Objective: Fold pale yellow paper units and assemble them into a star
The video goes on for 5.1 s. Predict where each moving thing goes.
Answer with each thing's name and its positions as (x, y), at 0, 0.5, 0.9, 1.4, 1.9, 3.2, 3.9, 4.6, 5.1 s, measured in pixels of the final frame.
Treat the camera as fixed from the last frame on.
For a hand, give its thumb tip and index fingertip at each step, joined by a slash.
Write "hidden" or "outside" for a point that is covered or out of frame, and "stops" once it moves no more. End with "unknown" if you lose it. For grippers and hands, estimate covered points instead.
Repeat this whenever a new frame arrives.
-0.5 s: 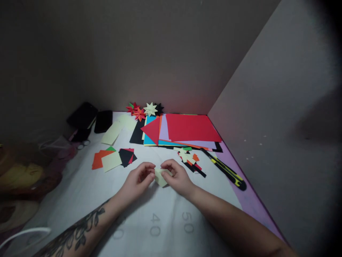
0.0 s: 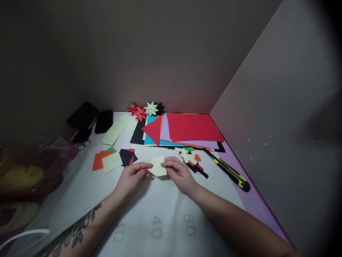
pale yellow folded paper piece: (158, 167) (160, 167) (162, 167) (162, 169) (161, 170) (167, 174) (164, 173) (162, 175) (161, 167)
left hand: (148, 169)/(151, 166) (153, 172)/(153, 173) (155, 173)/(153, 176) (156, 172)/(149, 175) (158, 173)/(160, 174) (159, 177)/(162, 178) (157, 176)/(158, 178) (158, 176)/(156, 183) (155, 170)/(153, 176)
right hand: (168, 168)/(161, 168) (166, 169)/(165, 168) (165, 169)/(170, 172) (166, 169)/(173, 172) (164, 170)/(170, 174) (162, 174)/(161, 176) (167, 168)/(168, 172) (163, 172)/(164, 172) (164, 168)/(172, 159)

